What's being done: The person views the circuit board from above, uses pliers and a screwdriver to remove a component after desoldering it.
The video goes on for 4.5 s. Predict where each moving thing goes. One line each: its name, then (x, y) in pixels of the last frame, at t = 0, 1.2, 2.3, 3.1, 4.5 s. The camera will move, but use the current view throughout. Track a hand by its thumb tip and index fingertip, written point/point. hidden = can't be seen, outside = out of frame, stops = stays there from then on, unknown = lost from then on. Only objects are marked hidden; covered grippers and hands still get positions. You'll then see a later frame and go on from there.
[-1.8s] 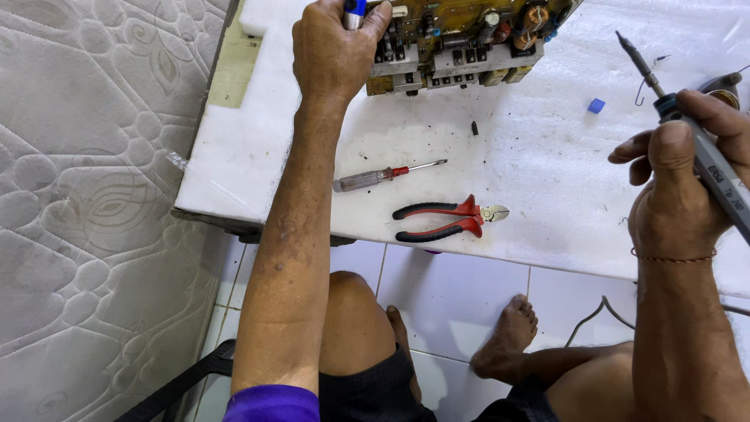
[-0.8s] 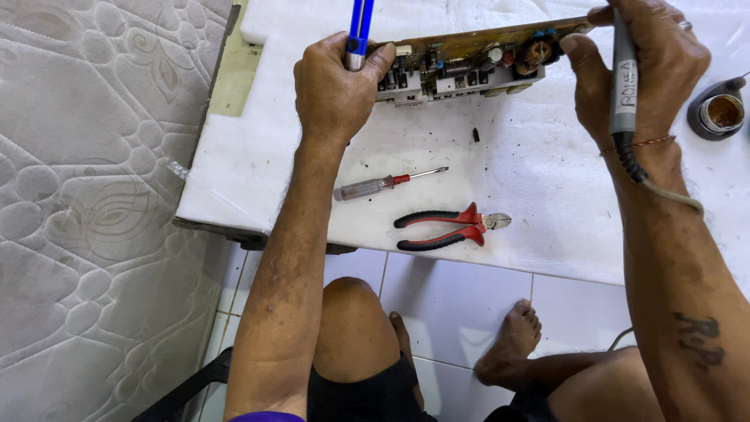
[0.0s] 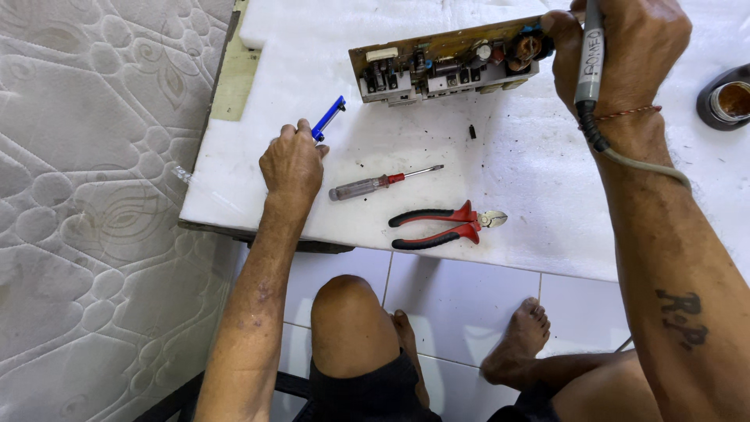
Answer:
green circuit board: (451, 61) (457, 76) (464, 106) stops
grey soldering iron: (591, 47) (591, 75) (593, 112) (595, 119) (593, 125)
red and black pliers: (455, 224) (458, 185) (475, 160) (473, 163) (467, 199)
left hand: (326, 149)/(302, 121) (477, 178)/(484, 187) (492, 159)/(498, 156) (488, 161)/(492, 158) (489, 198)/(486, 201)
right hand: (556, 18)/(581, 17) (553, 38)/(586, 34) (546, 70)/(582, 43) (546, 82)/(581, 48) (548, 88)/(579, 54)

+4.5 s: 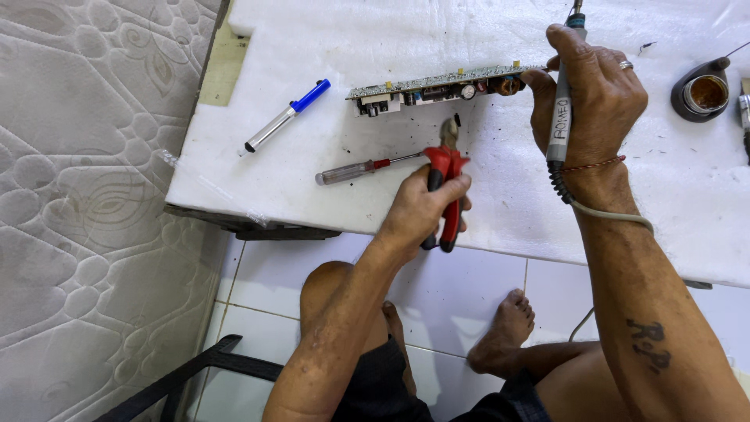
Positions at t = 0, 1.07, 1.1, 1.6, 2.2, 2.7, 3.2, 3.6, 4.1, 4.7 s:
green circuit board: (443, 90) (443, 89) (443, 88) (443, 89) (443, 88) (442, 90) (440, 99) (433, 112) (416, 115) (416, 116)
grey soldering iron: (562, 103) (564, 99) (563, 99) (564, 102) (564, 106) (562, 108) (557, 141) (551, 168) (452, 134) (452, 129)
red and black pliers: (445, 178) (399, 192) stops
left hand: (466, 176)/(464, 181) (457, 145)/(436, 94) (459, 145)/(436, 94) (463, 141)/(440, 86) (466, 148)/(441, 85) (462, 153)/(436, 93) (459, 172)/(440, 113) (454, 198)/(437, 155) (457, 204)/(439, 158) (457, 206)/(440, 167)
right hand: (519, 67)/(549, 34) (520, 64)/(550, 31) (520, 65)/(550, 32) (521, 66)/(549, 34) (522, 71)/(549, 40) (519, 70)/(546, 42) (515, 108)/(539, 77) (514, 135)/(517, 117) (427, 132)/(407, 107) (427, 122)/(408, 102)

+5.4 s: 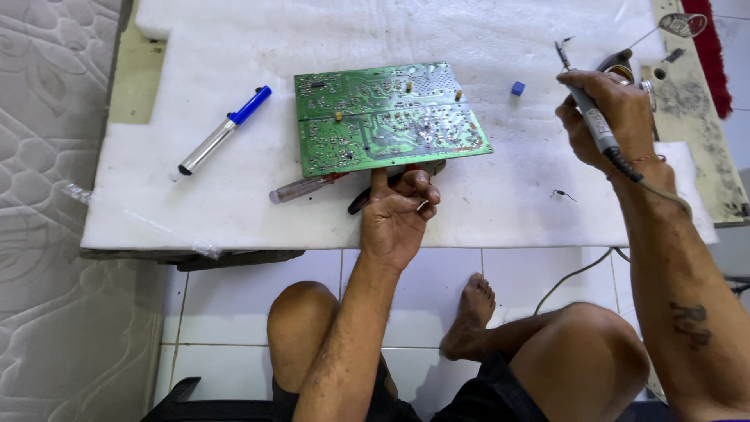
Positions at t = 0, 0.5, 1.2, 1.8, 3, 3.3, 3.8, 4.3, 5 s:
green circuit board: (387, 118) (386, 110) (363, 83) (371, 82) (365, 82) (371, 83) (374, 85) (368, 89) (371, 90)
grey soldering iron: (592, 115) (577, 129) (472, 109) (469, 107) (464, 99) (464, 103) (465, 115) (464, 125) (464, 128)
red and black pliers: (393, 185) (393, 185) (393, 185) (393, 185) (406, 178) (404, 184) (371, 166) (380, 155) (384, 147)
left hand: (416, 207)/(400, 164) (406, 196)/(391, 155) (386, 140)/(367, 103) (389, 130)/(364, 84) (406, 200)/(382, 184) (404, 206)/(375, 168) (375, 168)/(385, 164) (389, 158)/(398, 151) (391, 139)/(397, 145)
right hand: (564, 106)/(560, 75) (512, 118)/(532, 74) (433, 77)/(436, 54) (435, 77)/(436, 51) (437, 61)/(436, 42) (431, 59)/(438, 42) (427, 74)/(438, 53) (426, 85)/(435, 68) (426, 90)/(436, 71)

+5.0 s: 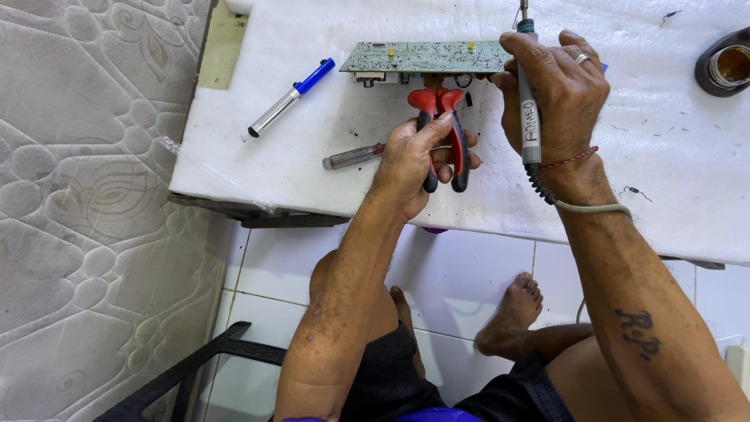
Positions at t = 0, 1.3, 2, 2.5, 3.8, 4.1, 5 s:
left hand: (449, 113)/(455, 121) (434, 114)/(445, 132) (445, 131)/(452, 134) (441, 116)/(454, 116) (443, 120)/(447, 122) (442, 117)/(449, 118) (444, 127)/(453, 125)
right hand: (492, 63)/(506, 42) (488, 76)/(498, 52) (488, 72)/(500, 52) (485, 76)/(501, 50) (485, 81)/(499, 58) (486, 80)/(499, 58) (487, 64)/(503, 46)

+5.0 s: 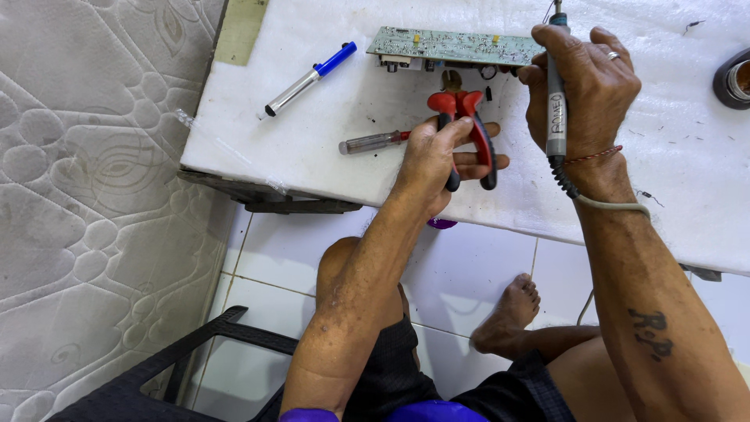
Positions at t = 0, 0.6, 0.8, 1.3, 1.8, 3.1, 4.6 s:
green circuit board: (457, 49) (457, 50) (458, 50) (459, 51) (455, 53) (456, 76) (457, 74)
grey soldering iron: (557, 101) (556, 102) (556, 105) (551, 109) (547, 114) (520, 164) (554, 141)
red and black pliers: (459, 120) (463, 106) (467, 107) (463, 105) (458, 106) (442, 153) (442, 158)
left hand: (469, 117)/(476, 116) (471, 103)/(474, 107) (473, 104)/(476, 107) (462, 95)/(475, 109) (463, 103)/(474, 106) (466, 158)/(460, 156) (462, 154)/(456, 161)
right hand: (518, 55)/(536, 37) (526, 57)/(537, 38) (522, 60)/(536, 40) (518, 68)/(531, 48) (511, 74)/(526, 54) (487, 129)/(493, 107) (507, 116)/(509, 114)

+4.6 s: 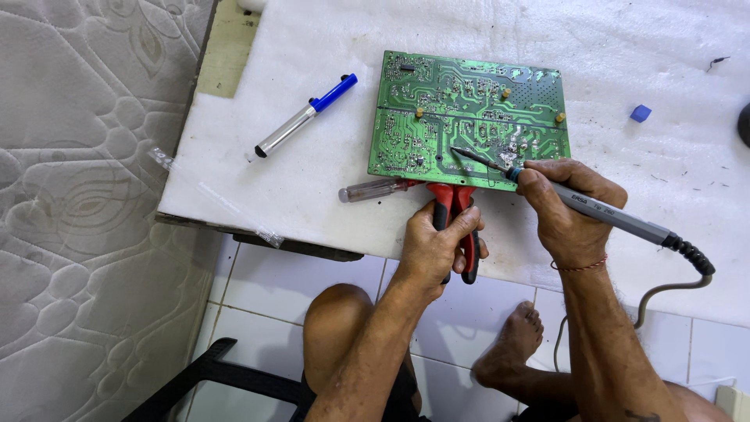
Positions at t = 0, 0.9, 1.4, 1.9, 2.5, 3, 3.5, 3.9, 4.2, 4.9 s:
grey soldering iron: (580, 202) (578, 208) (580, 203) (583, 199) (577, 209) (584, 202) (582, 202) (577, 206) (578, 204) (594, 187)

